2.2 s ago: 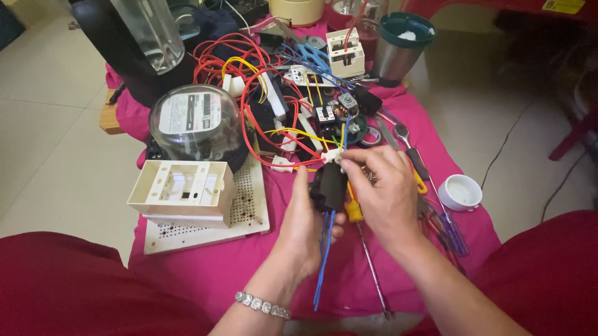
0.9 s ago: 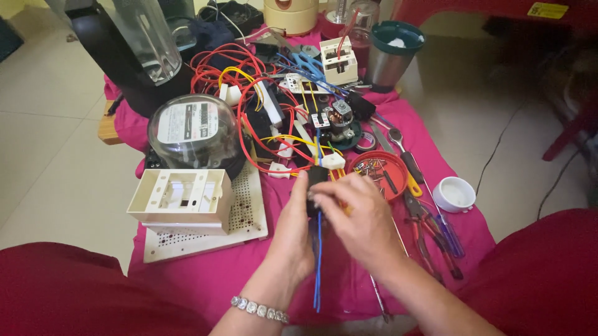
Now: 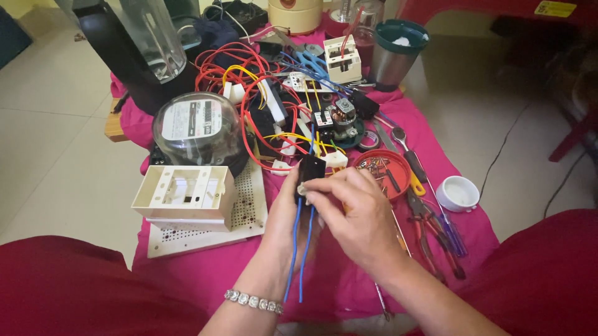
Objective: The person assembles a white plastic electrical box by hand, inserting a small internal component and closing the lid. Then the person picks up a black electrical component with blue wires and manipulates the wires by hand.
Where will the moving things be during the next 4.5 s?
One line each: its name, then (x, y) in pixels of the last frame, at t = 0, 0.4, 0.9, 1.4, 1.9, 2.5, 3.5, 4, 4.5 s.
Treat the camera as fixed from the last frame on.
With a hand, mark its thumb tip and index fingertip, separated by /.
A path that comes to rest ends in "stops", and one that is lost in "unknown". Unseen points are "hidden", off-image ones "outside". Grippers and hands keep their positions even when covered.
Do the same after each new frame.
small dirty cotton wad: (303, 189) (310, 179) (311, 181) (306, 181) (342, 145) (305, 178) (323, 165) (319, 168) (317, 172)
left hand: (296, 161)/(312, 171) (300, 167)/(316, 174) (297, 167)/(314, 174) (301, 169)/(312, 160) (287, 158)/(316, 169) (289, 165)/(313, 175) (299, 153)/(325, 178) (295, 147)/(318, 170) (295, 148)/(319, 171)
right hand: (309, 195)/(306, 186) (318, 185)/(315, 176) (319, 190)/(315, 179) (312, 185)/(309, 176) (351, 155)/(346, 147) (312, 184)/(310, 176) (330, 163)/(325, 155) (329, 173)/(322, 165) (326, 178)/(321, 168)

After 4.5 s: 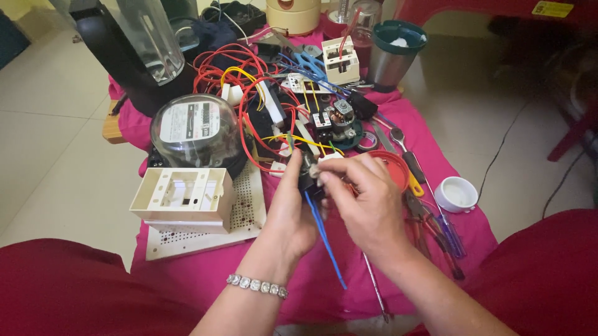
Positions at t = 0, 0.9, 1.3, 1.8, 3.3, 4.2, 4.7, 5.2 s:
black electrical component with blue wires: (309, 173) (307, 167) (309, 169) (311, 169) (315, 172) (322, 174) (326, 179) (326, 179)
small dirty cotton wad: (315, 172) (317, 180) (324, 171) (320, 174) (319, 168) (331, 161) (324, 157) (337, 157)
left hand: (292, 148)/(317, 171) (285, 150)/(322, 154) (285, 154)/(322, 163) (288, 150)/(325, 159) (291, 151)/(321, 165) (298, 147)/(324, 162) (309, 149)/(329, 160) (309, 156)/(319, 142)
right hand: (324, 177)/(319, 167) (305, 192)/(316, 177) (327, 173)/(330, 154) (322, 181)/(319, 168) (326, 170)/(324, 163) (342, 163)/(337, 155) (333, 160)/(328, 153) (349, 159)/(340, 153)

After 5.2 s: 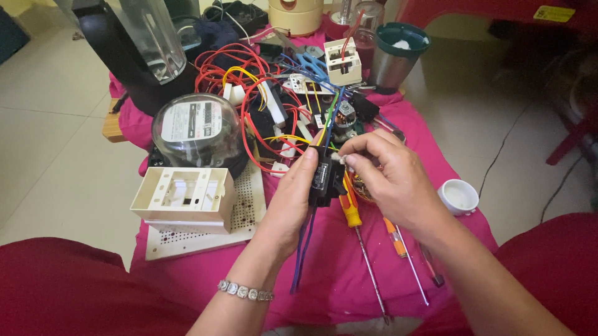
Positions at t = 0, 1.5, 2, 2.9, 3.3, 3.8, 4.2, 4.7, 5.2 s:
black electrical component with blue wires: (326, 180) (313, 184) (309, 183) (294, 165) (304, 164) (314, 163) (315, 169) (302, 169) (302, 162)
small dirty cotton wad: (338, 158) (317, 162) (303, 172) (316, 178) (326, 174) (310, 183) (308, 176) (342, 162) (326, 167)
left hand: (310, 157)/(319, 142) (290, 141)/(327, 155) (286, 140)/(330, 150) (265, 135)/(305, 140) (276, 138)/(308, 151) (293, 136)/(323, 154) (301, 140)/(333, 161) (278, 150)/(304, 165) (269, 155)/(308, 156)
right hand: (350, 160)/(341, 154) (323, 170)/(320, 156) (315, 182)/(308, 173) (327, 188)/(326, 183) (335, 179)/(335, 174) (326, 185)/(315, 178) (321, 183)/(314, 175) (348, 168)/(347, 158) (315, 177)/(317, 160)

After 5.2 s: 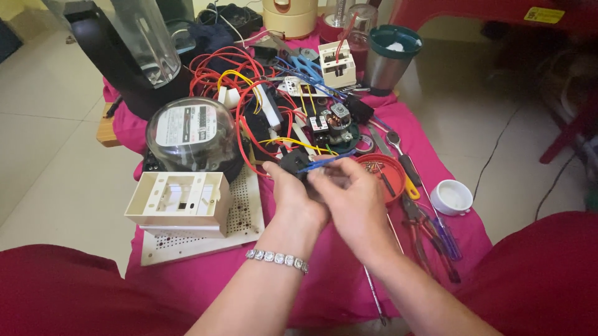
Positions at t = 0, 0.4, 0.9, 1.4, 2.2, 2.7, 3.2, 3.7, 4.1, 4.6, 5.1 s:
black electrical component with blue wires: (296, 165) (299, 161) (298, 159) (304, 163) (311, 165) (311, 169) (303, 165) (320, 169) (326, 175) stops
small dirty cotton wad: (320, 170) (306, 174) hidden hidden hidden hidden (346, 169) (334, 160) (340, 155) hidden hidden
left hand: (264, 159)/(303, 159) (272, 152)/(304, 159) (270, 151)/(307, 153) (276, 149)/(309, 159) (279, 148)/(311, 159) (275, 153)/(315, 165) (267, 152)/(315, 156) (293, 144)/(331, 156) (317, 145)/(342, 154) (358, 197)/(341, 154) (348, 195)/(338, 158)
right hand: (310, 181)/(311, 164) (311, 183)/(309, 174) (312, 183)/(305, 174) (321, 174)/(327, 165) (319, 183)/(322, 178) (332, 176)/(337, 174) (350, 163)/(356, 157) (340, 171)/(339, 160) (343, 170)/(343, 151) (355, 157)/(352, 149) (352, 156)/(348, 149)

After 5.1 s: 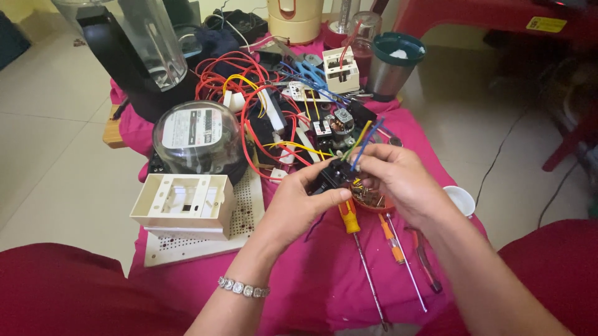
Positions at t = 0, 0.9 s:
black electrical component with blue wires: (332, 176) (300, 121)
left hand: (351, 199)/(341, 162) (314, 129)/(287, 112)
right hand: (355, 161)/(350, 153) (340, 227)/(335, 217)

